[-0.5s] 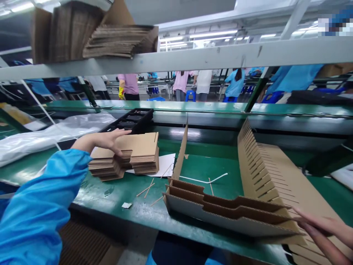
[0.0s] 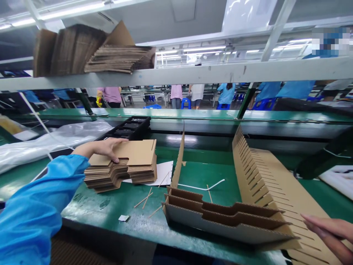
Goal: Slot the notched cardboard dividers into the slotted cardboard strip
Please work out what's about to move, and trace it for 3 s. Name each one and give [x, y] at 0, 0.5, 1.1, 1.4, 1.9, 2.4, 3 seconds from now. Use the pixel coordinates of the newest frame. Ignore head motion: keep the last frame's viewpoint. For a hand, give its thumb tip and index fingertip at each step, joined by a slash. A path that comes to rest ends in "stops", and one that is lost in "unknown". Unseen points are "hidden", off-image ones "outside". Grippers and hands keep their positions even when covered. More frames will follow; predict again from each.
notched cardboard divider: [124, 151] [180, 169] [249, 168] [242, 170] [226, 177] [219, 186] [211, 191]
left hand: [118, 160]/[127, 141] [160, 180]/[178, 153] [170, 160]/[172, 150] [178, 163]/[176, 163] [171, 174]/[170, 173] [170, 178]/[169, 179] [165, 181]/[164, 179]

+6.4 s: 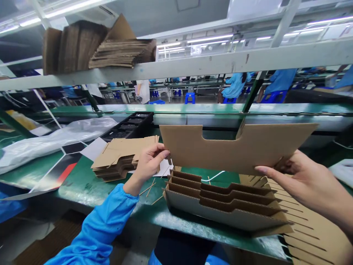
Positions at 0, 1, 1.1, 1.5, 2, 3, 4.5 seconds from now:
notched cardboard divider: [221, 154] [222, 171] [222, 171] [216, 179] [214, 184] stops
notched cardboard divider: hidden hidden hidden hidden [129, 149] [128, 145] [233, 162]
left hand: [171, 150]/[169, 152] [174, 164]/[172, 168] [173, 164]/[172, 168] [174, 173]/[172, 177] [172, 178]/[174, 179] [130, 152]/[133, 136] [154, 130]/[179, 141]
right hand: [259, 169]/[264, 157] [271, 184]/[273, 191] [270, 185]/[273, 193] [267, 194]/[264, 195] [269, 198]/[264, 197] [298, 214]/[285, 205] [281, 177]/[279, 177]

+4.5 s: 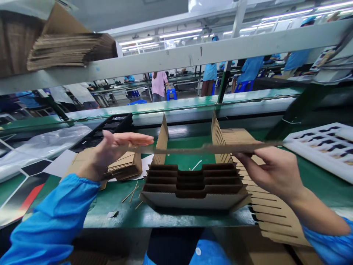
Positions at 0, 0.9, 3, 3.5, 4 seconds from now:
notched cardboard divider: [193, 149] [192, 151] [190, 170] stops
notched cardboard divider: hidden [102, 155] [102, 155] [105, 154] [113, 144]
left hand: [110, 131]/[147, 138] [152, 159]/[151, 160] [103, 153]/[104, 139] [101, 160]/[104, 147] [114, 153]/[123, 134]
right hand: [239, 155]/[237, 155] [232, 157]/[234, 160] [241, 175]/[235, 173] [251, 174]/[248, 176] [248, 162]/[242, 149]

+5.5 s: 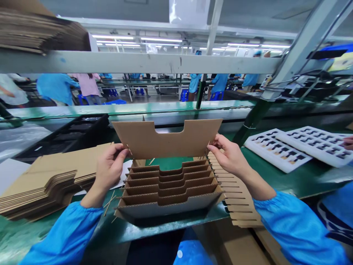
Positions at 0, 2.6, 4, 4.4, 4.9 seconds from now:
notched cardboard divider: [169, 144] [170, 166] stops
notched cardboard divider: [63, 163] [63, 154] [170, 138] [167, 146] [170, 151]
left hand: [127, 150]/[128, 149] [70, 159]/[76, 136] [131, 144]/[130, 144] [133, 152]/[132, 153] [135, 158]/[134, 150]
right hand: [209, 145]/[206, 140] [227, 168]/[223, 166] [203, 138]/[204, 135] [204, 144]/[204, 147] [204, 153]/[207, 156]

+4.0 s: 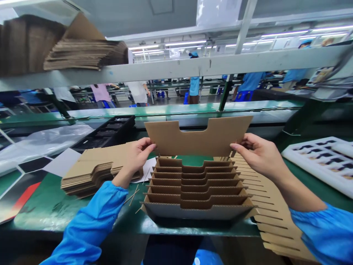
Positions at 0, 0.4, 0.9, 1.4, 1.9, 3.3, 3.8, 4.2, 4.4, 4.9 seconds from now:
notched cardboard divider: [194, 142] [190, 150] [192, 156] [191, 158] [192, 164] hidden [193, 166] stops
notched cardboard divider: [102, 158] [102, 158] [102, 158] [102, 158] [102, 158] [165, 160] [199, 143] [193, 143] [192, 139] [199, 142]
left hand: [157, 145]/[155, 146] [158, 153]/[157, 154] [159, 158]/[158, 151] [159, 160]/[157, 161] [164, 170]/[162, 172] [163, 177]/[176, 146] [126, 141]/[148, 142] [153, 146]/[153, 146] [154, 144]/[154, 143] [156, 146]/[158, 141]
right hand: [230, 145]/[231, 142] [231, 151]/[231, 154] [230, 161]/[233, 165] [232, 164]/[230, 166] [231, 176]/[229, 177] [217, 162]/[204, 147] [233, 149]/[238, 149] [227, 148]/[229, 144] [231, 146]/[232, 145] [230, 149]/[229, 146]

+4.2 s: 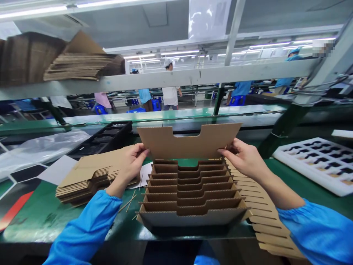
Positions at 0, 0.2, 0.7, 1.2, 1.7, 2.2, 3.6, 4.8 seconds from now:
notched cardboard divider: [188, 146] [187, 143] [192, 145] [189, 150] [186, 156] [185, 157] [188, 165] [188, 165]
notched cardboard divider: [99, 163] [99, 163] [99, 163] [99, 163] [99, 163] [99, 163] [99, 163] [190, 142]
left hand: [149, 149]/[149, 150] [150, 148]/[150, 147] [152, 149]/[154, 145] [155, 154]/[155, 150] [157, 165]/[155, 163] [156, 162]/[154, 164] [106, 169]/[110, 153] [136, 140]/[152, 144]
right hand: [220, 150]/[222, 146] [223, 148]/[225, 147] [222, 151]/[222, 148] [221, 154]/[223, 156] [223, 160]/[222, 163] [224, 162]/[222, 163] [244, 181]/[240, 182] [228, 149]/[228, 150]

